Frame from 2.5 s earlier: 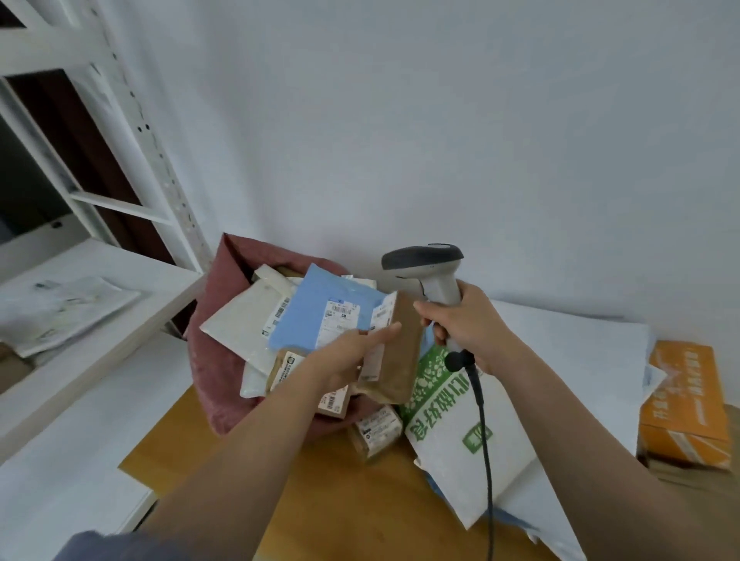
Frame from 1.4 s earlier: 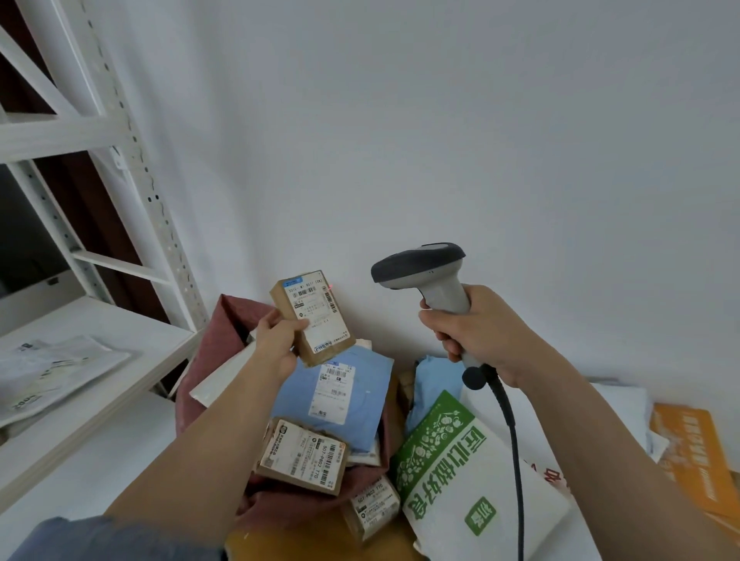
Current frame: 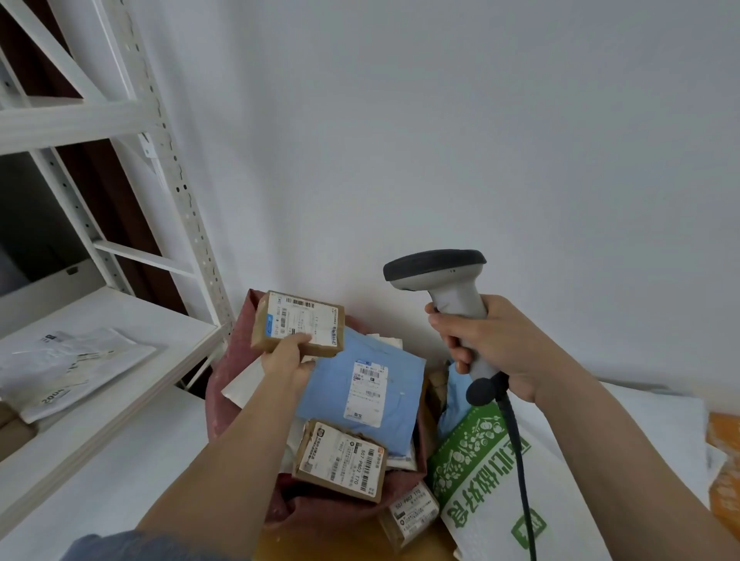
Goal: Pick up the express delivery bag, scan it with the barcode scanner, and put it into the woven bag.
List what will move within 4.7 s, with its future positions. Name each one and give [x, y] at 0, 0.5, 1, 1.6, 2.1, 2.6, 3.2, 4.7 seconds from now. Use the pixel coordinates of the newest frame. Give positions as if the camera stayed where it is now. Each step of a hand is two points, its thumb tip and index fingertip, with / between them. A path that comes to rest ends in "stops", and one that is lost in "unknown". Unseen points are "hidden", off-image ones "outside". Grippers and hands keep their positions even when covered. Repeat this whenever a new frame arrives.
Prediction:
gray and black barcode scanner: [453, 295] [416, 289] [416, 309] [451, 356] [451, 541] outside outside outside
small cardboard box with blue-marked label: [299, 324] [295, 320] [288, 340] [283, 349] [280, 361] stops
left hand: [313, 341]/[298, 332] [312, 331]/[296, 324] [281, 328]/[264, 330] [290, 366]/[269, 347] [335, 428]/[337, 409] [317, 475]/[325, 458] [312, 458]/[325, 446] [371, 413]/[382, 378]
right hand: [425, 316]/[431, 330] [398, 315]/[411, 328] [407, 333]/[413, 339] [439, 372]/[443, 379] outside/[444, 506] outside outside [415, 438]/[416, 429]

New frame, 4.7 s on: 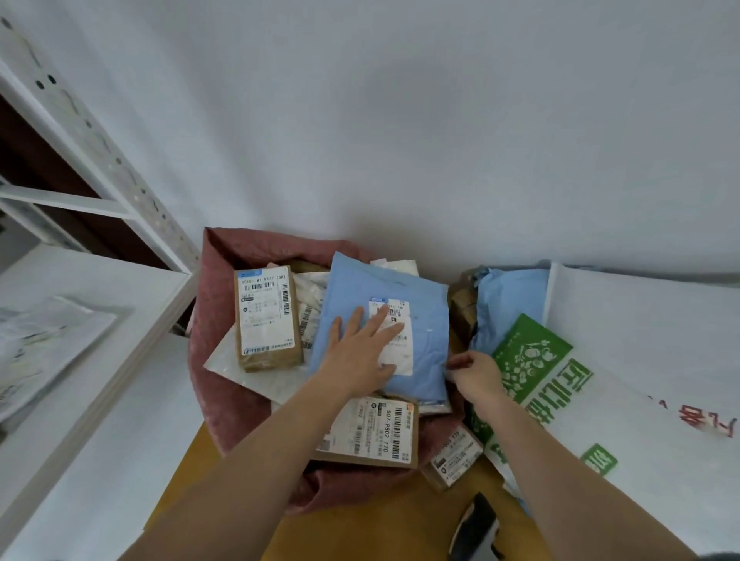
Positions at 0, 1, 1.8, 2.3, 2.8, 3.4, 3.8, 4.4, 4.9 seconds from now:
red woven bag: [312, 370] [317, 361] [332, 372] [331, 371] [307, 356] [271, 359] [262, 353] [283, 360] [297, 361]
blue mailer with white label: [384, 330] [368, 320] [314, 303] stops
left hand: [393, 361]/[401, 317] [385, 349]/[392, 317] [218, 325]/[191, 282] unknown
right hand: [447, 374]/[447, 365] [503, 310]/[500, 274] [461, 354]/[456, 334] [458, 378]/[451, 371] [454, 283]/[446, 275] [435, 186]/[448, 157] [430, 212]/[422, 174] [425, 261]/[425, 238] [439, 273]/[443, 247]

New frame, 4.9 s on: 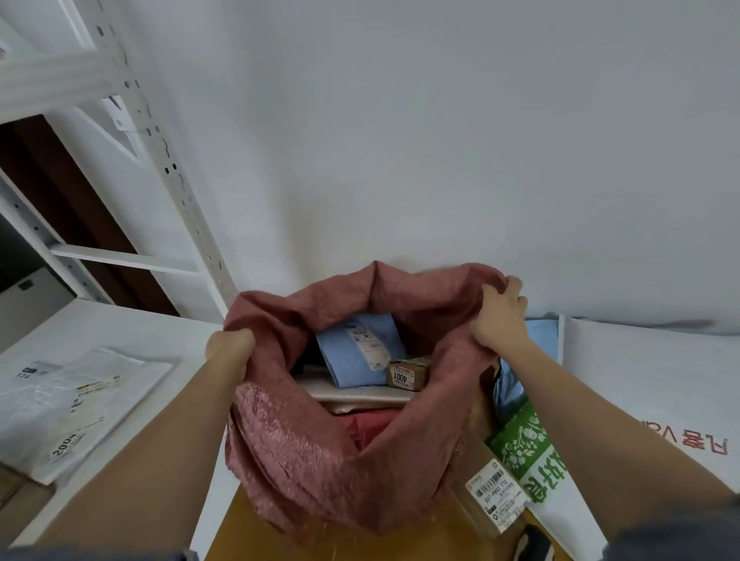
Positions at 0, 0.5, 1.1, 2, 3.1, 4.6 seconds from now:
gray and black barcode scanner: [534, 547] [534, 547] [534, 547] [534, 547] [534, 547] outside
tall cardboard box with white label: [488, 490] [488, 490] [488, 490] [490, 491] [495, 505] [552, 540]
left hand: [245, 338]/[232, 344] [280, 346]/[246, 324] [462, 352]/[456, 328] [491, 511]/[480, 515] [495, 502]/[496, 521] outside
right hand: [485, 318]/[484, 298] [487, 348]/[474, 326] [575, 399]/[585, 391] [558, 510]/[545, 486] [560, 538]/[549, 530] outside

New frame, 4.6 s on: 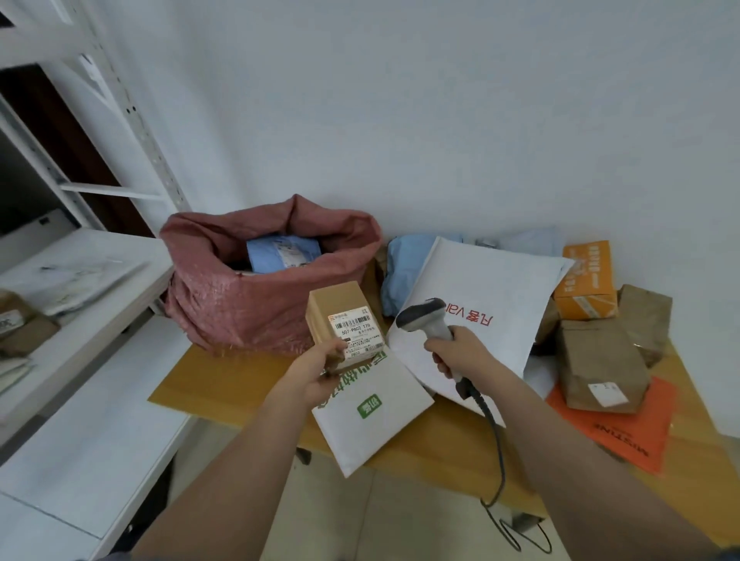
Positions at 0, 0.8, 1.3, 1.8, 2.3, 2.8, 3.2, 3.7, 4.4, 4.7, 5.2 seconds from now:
gray and black barcode scanner: [436, 331] [429, 325] [409, 309] [439, 269] [513, 237] [510, 181] [458, 143] [385, 127] [352, 207] [355, 242] [384, 304]
tall cardboard box with white label: [345, 325] [340, 360] [345, 350] [355, 299] [367, 273] [343, 221] [298, 191] [264, 190] [287, 240] [317, 235] [317, 235]
left hand: [351, 349]/[348, 351] [351, 365]/[352, 381] [348, 356]/[343, 371] [364, 314]/[353, 318] [386, 289]/[376, 294] [351, 235]/[346, 235] [302, 207]/[287, 203] [258, 204]/[251, 198] [253, 232]/[255, 226] [263, 248]/[272, 248] [270, 389]/[249, 405]
right hand: [427, 345]/[431, 347] [419, 336]/[422, 338] [398, 322]/[405, 321] [428, 287]/[435, 289] [496, 264]/[507, 263] [483, 209]/[501, 218] [431, 177]/[460, 193] [366, 156]/[387, 171] [338, 223]/[346, 226] [342, 257]/[351, 261] [368, 316]/[375, 320]

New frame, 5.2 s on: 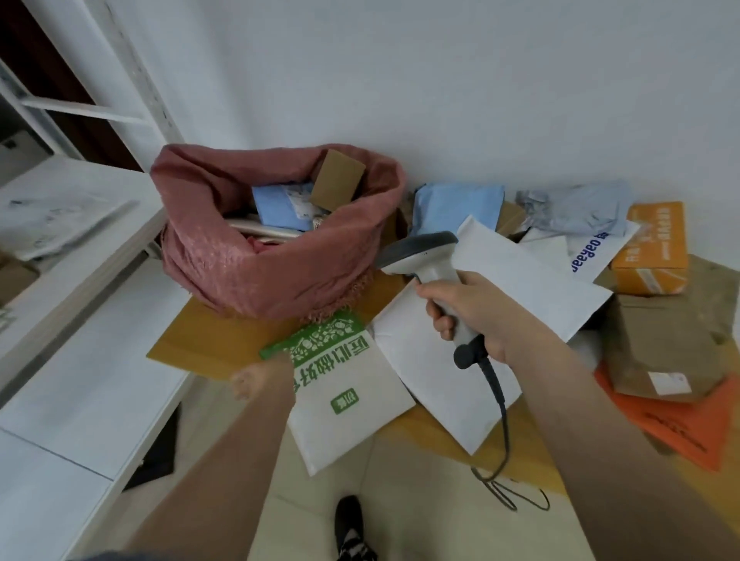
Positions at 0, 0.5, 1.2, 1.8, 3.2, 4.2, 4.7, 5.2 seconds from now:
gray and black barcode scanner: [436, 275] [462, 319] [608, 167] [625, 95] [605, 122] [517, 63] [482, 60] [441, 112]
green and white mailer: [340, 386] [347, 375] [431, 224] [432, 130] [423, 124] [357, 148] [320, 156] [289, 193]
left hand: [282, 355]/[258, 370] [320, 392]/[325, 394] [386, 217]/[398, 194] [348, 97]/[358, 114] [392, 168]/[397, 168] [323, 171]/[320, 165] [288, 173]/[283, 173] [252, 187]/[228, 194]
right hand: [414, 289]/[423, 295] [444, 333]/[448, 338] [562, 187]/[570, 200] [575, 131]/[599, 146] [543, 143]/[569, 141] [467, 120]/[471, 112] [440, 112]/[439, 96] [412, 142]/[414, 126]

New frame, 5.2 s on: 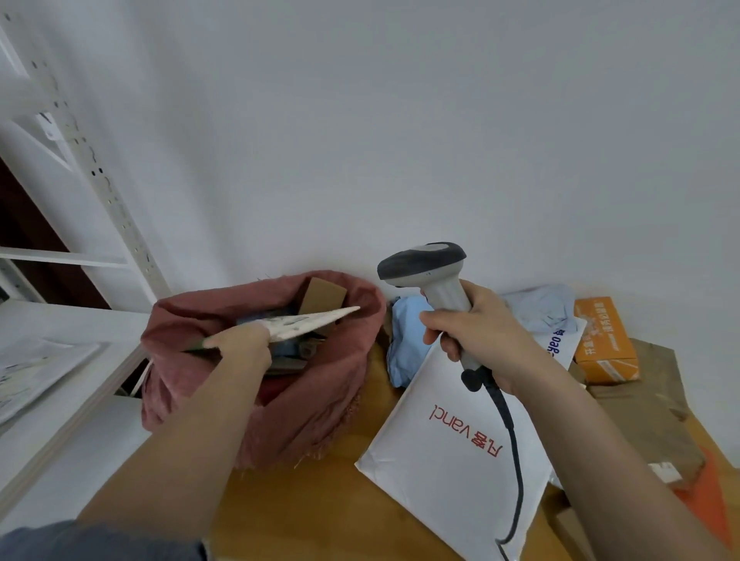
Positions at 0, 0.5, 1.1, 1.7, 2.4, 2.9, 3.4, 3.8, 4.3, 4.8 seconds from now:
gray and black barcode scanner: [441, 289] [492, 320] [629, 382] [672, 377] [649, 302] [619, 282] [607, 270] [642, 285] [721, 290] outside
green and white mailer: [281, 327] [259, 346] stops
large white Vancl mailer: [462, 442] [462, 442] [467, 434] [456, 409] [443, 336] [449, 301] [419, 301] [334, 277] [303, 298] [292, 304]
left hand: [251, 333]/[224, 340] [370, 326]/[374, 313] [550, 491]/[492, 421] [484, 445]/[468, 417] [404, 332]/[402, 321] [373, 325]/[376, 323] [389, 306]/[379, 306] [340, 292]/[335, 301] [312, 314]/[290, 318] [310, 323]/[282, 329]
right hand: [422, 313]/[420, 299] [475, 341]/[475, 329] [612, 399]/[608, 390] [653, 396]/[649, 390] [610, 324]/[615, 322] [574, 292]/[596, 288] [580, 289]/[588, 275] [613, 313]/[622, 329] [670, 328]/[723, 364] [711, 333]/[738, 347]

